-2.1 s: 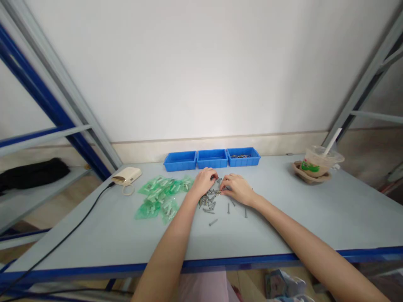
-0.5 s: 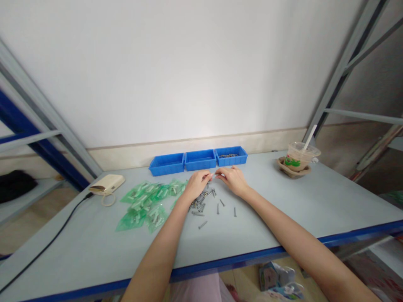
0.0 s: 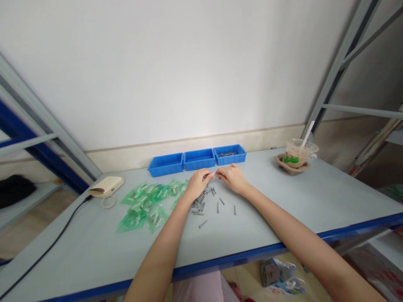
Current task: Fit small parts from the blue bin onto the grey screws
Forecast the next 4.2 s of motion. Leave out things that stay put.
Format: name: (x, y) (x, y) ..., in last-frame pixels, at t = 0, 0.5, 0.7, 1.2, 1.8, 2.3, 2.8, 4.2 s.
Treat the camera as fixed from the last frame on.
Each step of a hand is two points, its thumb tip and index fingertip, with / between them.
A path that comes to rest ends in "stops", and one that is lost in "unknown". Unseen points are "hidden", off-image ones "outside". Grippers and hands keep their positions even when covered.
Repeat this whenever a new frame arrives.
left hand: (214, 174)/(213, 180) (214, 174)/(215, 178) (212, 173)/(212, 179) (211, 171)/(211, 177) (212, 173)/(212, 178) (213, 173)/(213, 177) (213, 174)/(213, 179) (214, 174)/(214, 170)
right hand: (216, 175)/(217, 177) (216, 173)/(217, 178) (214, 176)/(212, 172) (215, 175)/(212, 168) (215, 173)/(216, 176) (215, 174)/(215, 173) (215, 176)/(214, 173) (218, 171)/(218, 177)

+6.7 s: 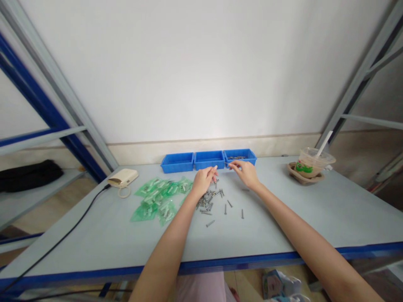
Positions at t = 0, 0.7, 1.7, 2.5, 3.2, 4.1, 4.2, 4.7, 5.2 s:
small white plastic part: (215, 168) (211, 169) (220, 172) (222, 175) stops
grey screw: hidden (212, 196) (224, 172) (225, 175) stops
left hand: (216, 167)/(217, 176) (213, 168)/(213, 178) (220, 174)/(221, 178) (221, 175)/(222, 180) stops
right hand: (229, 163)/(228, 167) (213, 199)/(212, 195) (225, 176)/(224, 173) (226, 173)/(226, 175) (226, 176)/(226, 177) (226, 176)/(226, 179) (226, 175)/(227, 180) (227, 174)/(225, 178) (227, 174)/(225, 178)

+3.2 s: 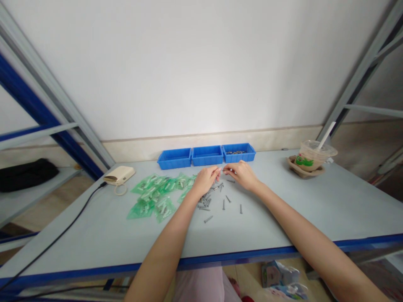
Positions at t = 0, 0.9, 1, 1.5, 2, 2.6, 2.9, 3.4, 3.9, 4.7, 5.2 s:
grey screw: hidden hidden hidden hidden hidden hidden hidden hidden hidden (229, 184) (226, 173)
right hand: (224, 172)/(224, 173) (224, 172)/(224, 175) (224, 171)/(226, 176) (225, 170)/(224, 173) (225, 170)/(223, 173) (224, 173)/(222, 170) (226, 169)/(225, 174) (225, 191)/(226, 185) (226, 181)/(226, 183) (234, 187)/(231, 187) (227, 173)/(226, 175)

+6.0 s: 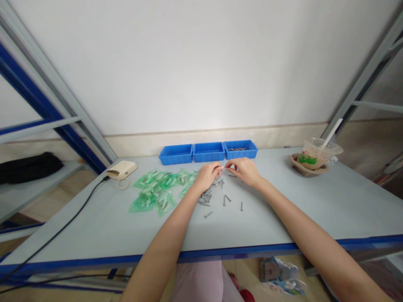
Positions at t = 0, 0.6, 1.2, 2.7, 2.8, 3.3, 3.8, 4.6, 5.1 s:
left hand: (222, 168)/(223, 174) (222, 167)/(223, 170) (224, 169)/(224, 171) (224, 170)/(223, 175) (224, 169)/(222, 177) (224, 169)/(223, 172) (222, 168)/(220, 173) (216, 188)/(214, 184) (220, 173)/(217, 172)
right hand: (227, 169)/(227, 169) (227, 167)/(226, 168) (228, 167)/(226, 169) (228, 167)/(227, 168) (228, 167)/(226, 169) (230, 170)/(227, 172) (229, 184)/(230, 180) (239, 148)/(238, 148) (224, 161)/(222, 162)

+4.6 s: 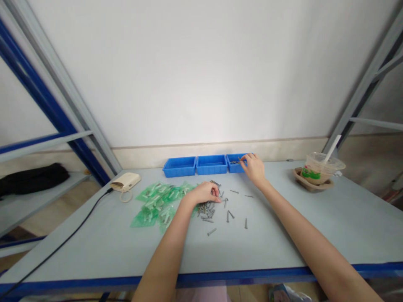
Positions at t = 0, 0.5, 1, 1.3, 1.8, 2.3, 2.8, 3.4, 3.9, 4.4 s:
grey screw: hidden (222, 186) (222, 178) stops
left hand: (220, 203)/(218, 199) (225, 187)/(221, 186) (222, 175)/(217, 179) (221, 175)/(220, 183) (220, 177)/(220, 180) (221, 177)/(221, 183) stops
right hand: (243, 161)/(242, 161) (228, 174)/(226, 175) (224, 180)/(222, 180) (225, 178)/(223, 177) (225, 180)/(223, 178) (225, 180)/(224, 179) (226, 180)/(226, 180) (227, 179)/(226, 181) (228, 179)/(226, 179) (227, 178)/(227, 177)

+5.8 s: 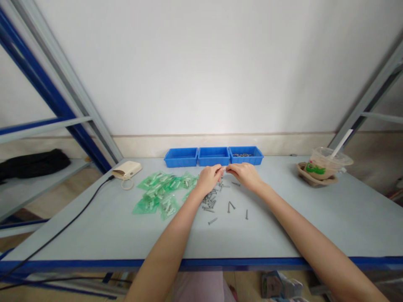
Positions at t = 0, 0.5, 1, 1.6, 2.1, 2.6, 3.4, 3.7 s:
small white plastic part: (224, 169) (225, 169) (225, 169) (223, 165) (206, 158) (209, 161) (223, 171) (225, 172)
grey screw: hidden hidden hidden hidden hidden (214, 188) (228, 170) (229, 172)
left hand: (225, 168)/(222, 177) (225, 170)/(224, 176) (225, 170)/(223, 178) (224, 165)/(222, 178) (207, 157)/(209, 170) (210, 160)/(211, 173) (224, 172)/(224, 174) (225, 172)/(226, 175)
right hand: (229, 171)/(228, 171) (229, 171)/(227, 171) (228, 172)/(227, 170) (229, 170)/(228, 170) (244, 151)/(244, 149) (215, 187)/(215, 186) (232, 168)/(231, 170) (231, 170)/(230, 170)

